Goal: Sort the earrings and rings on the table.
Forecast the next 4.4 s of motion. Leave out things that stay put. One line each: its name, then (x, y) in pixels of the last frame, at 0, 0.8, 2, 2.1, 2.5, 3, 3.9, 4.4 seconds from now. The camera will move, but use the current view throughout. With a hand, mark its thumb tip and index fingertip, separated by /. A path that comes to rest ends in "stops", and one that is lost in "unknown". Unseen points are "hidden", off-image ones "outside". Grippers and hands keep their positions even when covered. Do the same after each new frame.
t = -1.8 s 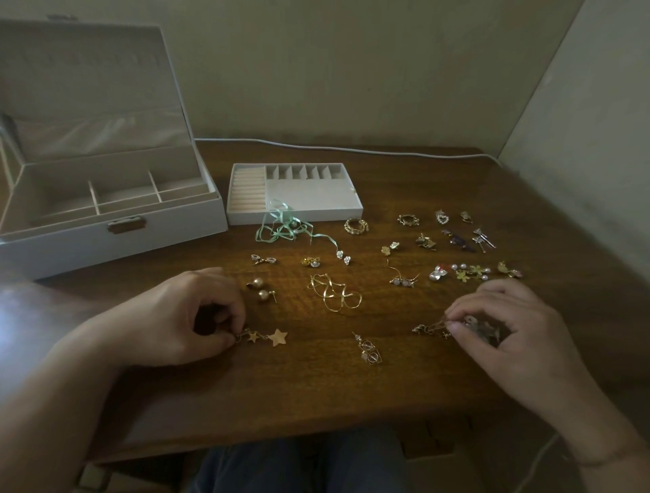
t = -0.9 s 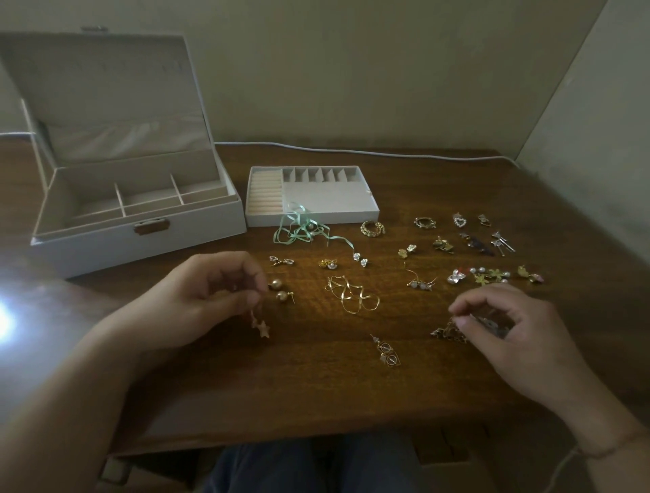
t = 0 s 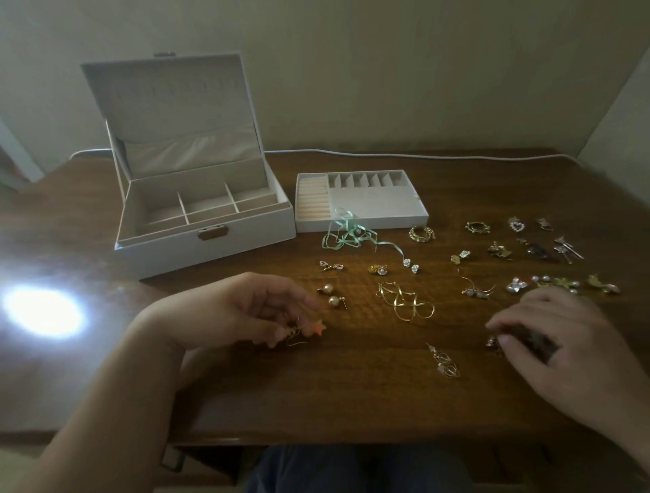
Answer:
star dangle earrings: (305, 331) (291, 317) (325, 346) (323, 349) (304, 347) (302, 354) (313, 357) (313, 357)
green ribbon earrings: (351, 233) (351, 233) (351, 233) (351, 233) (351, 233) (351, 233) (351, 233) (371, 238)
left hand: (283, 333)/(318, 308) (275, 312)/(308, 279) (278, 324)/(306, 295) (277, 330)/(306, 297) (266, 348)/(293, 316) (288, 356)/(303, 329) (304, 311)/(322, 293) (357, 240)/(382, 227)
right hand: (495, 338)/(485, 323) (306, 314)/(311, 323) (365, 344)/(365, 357) (361, 351)/(363, 360) (316, 362)/(322, 342) (319, 351)/(317, 351) (328, 355)/(327, 349) (343, 364)/(341, 352)

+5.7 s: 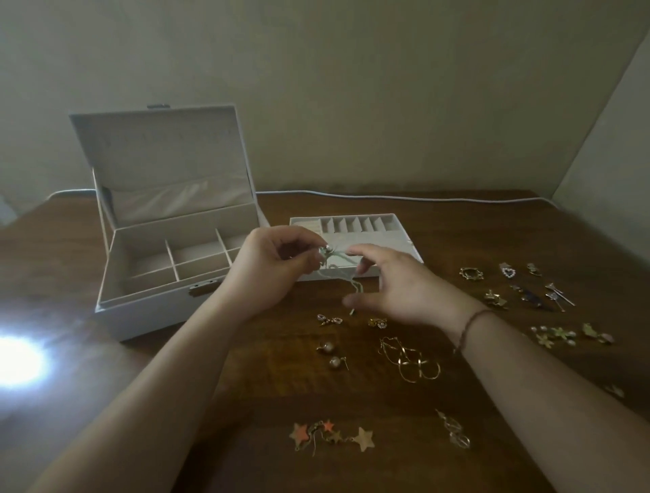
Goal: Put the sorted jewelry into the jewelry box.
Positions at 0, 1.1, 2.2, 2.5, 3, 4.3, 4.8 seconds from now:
green ribbon earrings: (335, 264) (215, 214) hidden hidden hidden (158, 283) (158, 283)
gold twisted wire earrings: (409, 360) (409, 360) (409, 360) (409, 360) (409, 360) (397, 349) (353, 294)
left hand: (319, 254)/(328, 246) (190, 211)/(194, 208) (173, 242)/(181, 238) (158, 243)/(175, 243) (160, 242)/(173, 246) (269, 296)/(261, 295) (159, 241)/(162, 253)
right hand: (341, 298)/(339, 251) (320, 249)/(305, 217) (357, 262)/(349, 244) (359, 265)/(349, 246) (379, 252)/(369, 237) (374, 349)/(377, 310) (359, 305)/(348, 292)

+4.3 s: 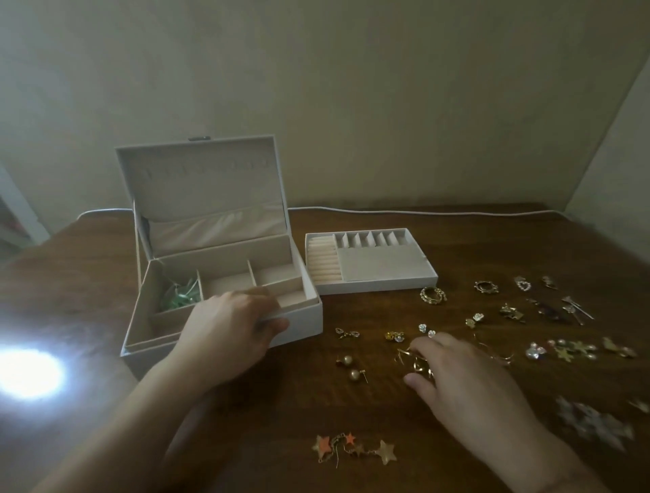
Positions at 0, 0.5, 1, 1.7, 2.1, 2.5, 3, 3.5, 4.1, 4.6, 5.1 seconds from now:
gold twisted wire earrings: (415, 363) (372, 308) (221, 290) (227, 291) stops
gold beaded hoop earrings: (433, 295) (433, 295) (433, 295) (429, 299) (428, 301) (428, 296) (274, 259) (272, 270) (269, 281) stops
left hand: (290, 310)/(282, 310) (187, 259)/(190, 270) (192, 269)/(197, 268) (284, 297)/(277, 303) (328, 304)/(311, 323) (326, 302)/(312, 310) (275, 300)/(257, 324) (228, 287)/(220, 319) (252, 292)/(253, 308) unknown
right hand: (393, 363)/(395, 324) (378, 319)/(367, 306) (230, 281)/(231, 283) (399, 307)/(391, 294) (429, 309)/(421, 300) (431, 300)/(425, 290) (282, 264)/(274, 261) (271, 273)/(260, 283) (527, 260)/(483, 239) (487, 297)/(460, 285) (490, 288)/(473, 281)

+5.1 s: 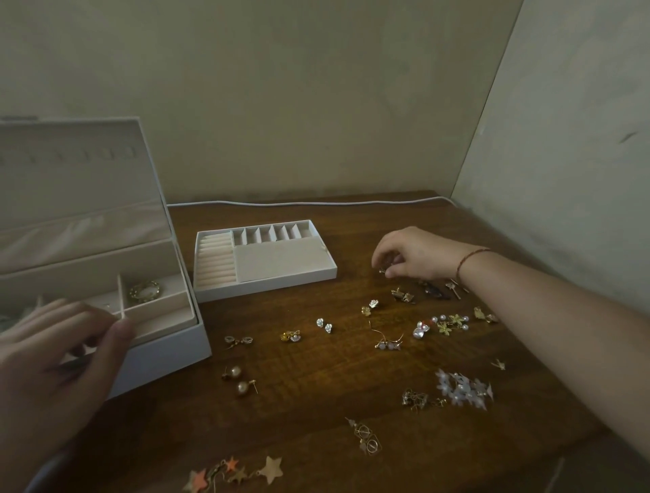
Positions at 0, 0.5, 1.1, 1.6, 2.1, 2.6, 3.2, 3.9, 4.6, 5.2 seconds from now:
dark gold studded hoop earrings: (385, 268) (309, 232) (148, 273) (171, 293) stops
white jewelry tray with flap: (264, 257) (264, 257) (264, 257) (264, 257) (264, 257) (264, 257) (264, 257) (271, 258) (262, 255) (297, 254)
left hand: (127, 323)/(121, 334) (103, 306)/(112, 334) (3, 287)/(8, 339) (26, 286)/(38, 331) (77, 296)/(84, 336) (82, 300)/(92, 331) (69, 297)/(83, 336) (85, 300)/(91, 339) (91, 302)/(94, 340) (102, 302)/(106, 340)
right hand: (384, 274)/(368, 268) (310, 244)/(298, 225) (144, 284)/(125, 277) (162, 266)/(151, 267) (318, 328)/(290, 312) (323, 328)/(314, 324) (300, 321)/(292, 317) (319, 235)/(318, 238) (296, 283)/(292, 269) (333, 272)/(318, 267)

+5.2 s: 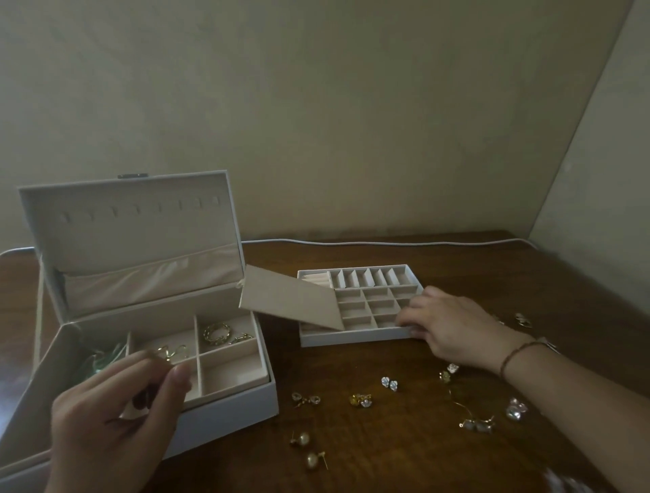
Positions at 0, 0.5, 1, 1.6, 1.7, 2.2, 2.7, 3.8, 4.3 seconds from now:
white jewelry tray with flap: (364, 303) (385, 294) (385, 294) (389, 294) (388, 295) (388, 299) (389, 299) (374, 302) (374, 302)
heart earrings: (496, 322) (496, 322) (496, 322) (498, 330) (508, 316) (525, 308) (541, 297) hidden hidden
right hand: (403, 326)/(385, 318) (471, 295)/(449, 279) (545, 321)/(519, 302) (502, 323)/(490, 321) (510, 312)/(502, 315) (529, 299)/(518, 302) (549, 291)/(537, 300) (510, 292)/(528, 328) (376, 277)/(362, 280)

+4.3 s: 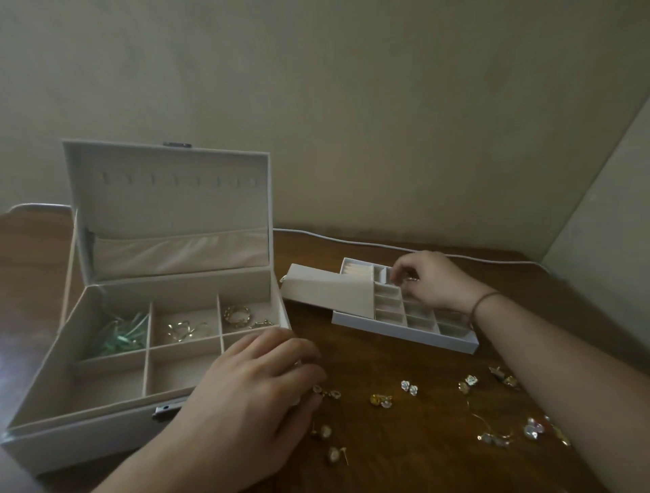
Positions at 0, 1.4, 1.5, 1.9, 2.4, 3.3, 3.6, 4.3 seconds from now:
small gold bow earrings: (327, 392) (327, 392) (327, 392) (320, 391) (416, 287) hidden hidden hidden
white flower stud earrings: (409, 387) (409, 387) (409, 387) (409, 387) (409, 387) (409, 387) (409, 387) (446, 287)
left hand: (318, 401)/(324, 389) (250, 340)/(289, 322) (249, 342)/(286, 327) (256, 349)/(289, 344) (286, 357)/(307, 362) (300, 363)/(312, 378) stops
right hand: (403, 280)/(389, 282) (358, 353)/(339, 337) (335, 395)/(316, 361) (319, 387)/(304, 377) (414, 286)/(411, 283) (418, 295)/(409, 294) (402, 363)/(391, 351) (444, 290)/(443, 288)

